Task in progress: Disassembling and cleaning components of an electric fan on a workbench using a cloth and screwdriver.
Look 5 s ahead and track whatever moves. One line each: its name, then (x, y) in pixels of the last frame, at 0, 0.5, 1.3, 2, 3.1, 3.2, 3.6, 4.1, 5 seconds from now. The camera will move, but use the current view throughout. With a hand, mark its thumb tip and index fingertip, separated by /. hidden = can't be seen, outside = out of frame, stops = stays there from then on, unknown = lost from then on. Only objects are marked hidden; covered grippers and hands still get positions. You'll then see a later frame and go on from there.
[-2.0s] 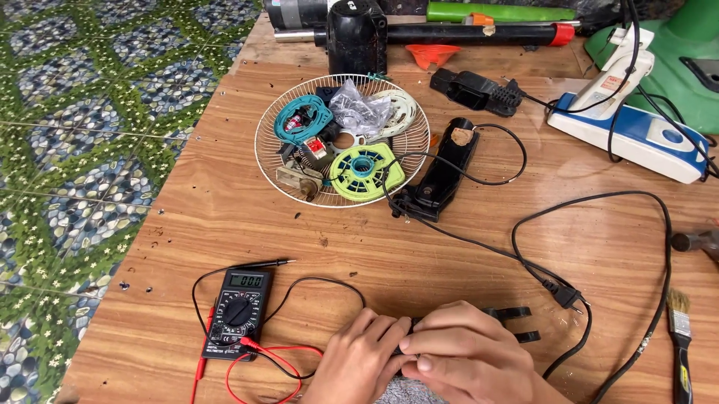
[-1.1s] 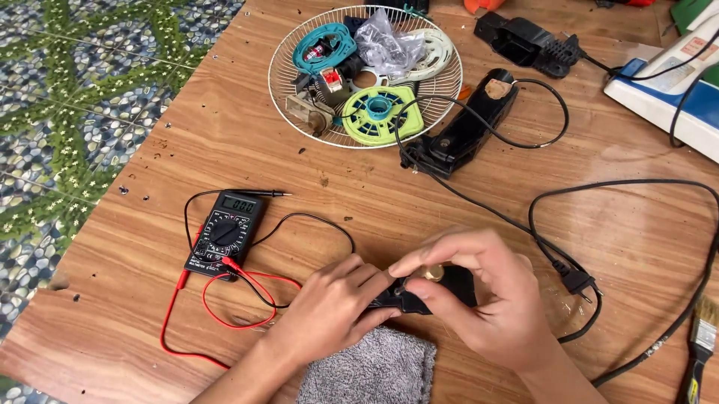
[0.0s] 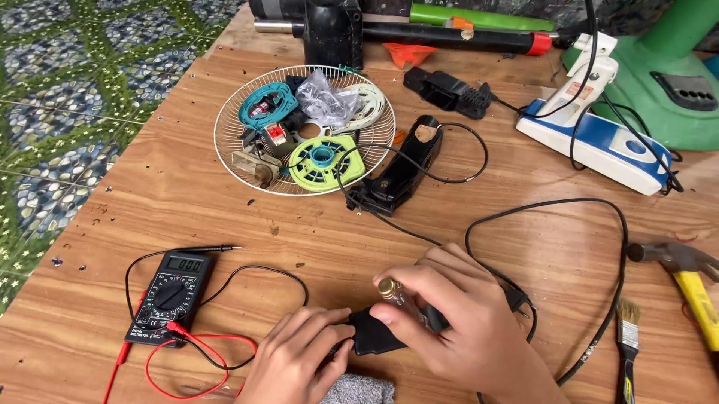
black plastic fan neck housing: (421, 322) (415, 320) (371, 331) (383, 333) (385, 330) (384, 332) (390, 330) stops
black ribbed plastic cover plate: (393, 327) (389, 326) (373, 328) (383, 332) stops
clear tester screwdriver with brass cap: (400, 301) (390, 307) (360, 315) (349, 337) (351, 326) (350, 326) (367, 316) (384, 295) (411, 310)
left hand: (350, 343)/(351, 330) (348, 338)/(347, 329) (296, 301)/(312, 281) (348, 361)/(334, 329) (350, 360)/(336, 327) stops
right hand: (376, 305)/(384, 284) (366, 313)/(377, 288) (346, 326)/(349, 302) (341, 354)/(338, 329) (336, 343)/(342, 322) (334, 340)/(346, 317) (347, 326)/(360, 309) (371, 303)/(380, 287) (377, 314)/(411, 307)

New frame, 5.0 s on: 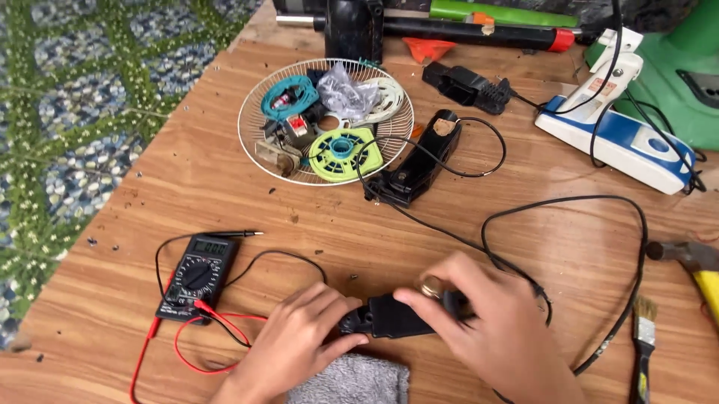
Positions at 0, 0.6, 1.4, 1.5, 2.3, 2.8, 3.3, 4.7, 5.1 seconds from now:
black plastic fan neck housing: (409, 316) (409, 315) (409, 313) (408, 313) (407, 317) (402, 325) (403, 324) (409, 332) (411, 334)
black ribbed plastic cover plate: (407, 314) (407, 313) (409, 313) (408, 311) (417, 308) (413, 320) (439, 287) (397, 273) (397, 273)
clear tester screwdriver with brass cap: (435, 292) (461, 270) (520, 266) (527, 266) (439, 297) (436, 311) (463, 291) (459, 273) (459, 269)
left hand: (368, 336)/(359, 305) (367, 338)/(358, 307) (372, 348)/(360, 300) (368, 341)/(356, 306) (364, 341)/(360, 308) (364, 347)/(362, 311) (361, 346)/(361, 311) (366, 356)/(358, 314) (366, 350)/(363, 312)
right hand: (402, 294)/(435, 289) (447, 265)/(468, 261) unknown

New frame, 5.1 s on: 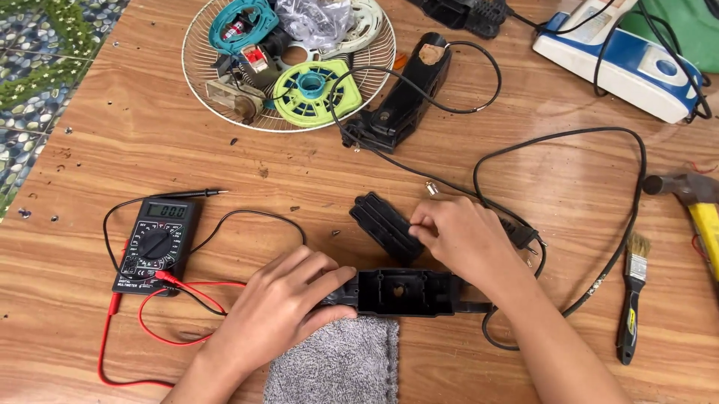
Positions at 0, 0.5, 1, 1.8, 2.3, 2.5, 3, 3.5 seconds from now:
right hand: (414, 233)/(417, 231) (391, 233)/(397, 204) (417, 205)/(414, 178) (437, 215)/(425, 183) outside (700, 260)/outside (536, 297)/(543, 269) (440, 330)/(444, 276)

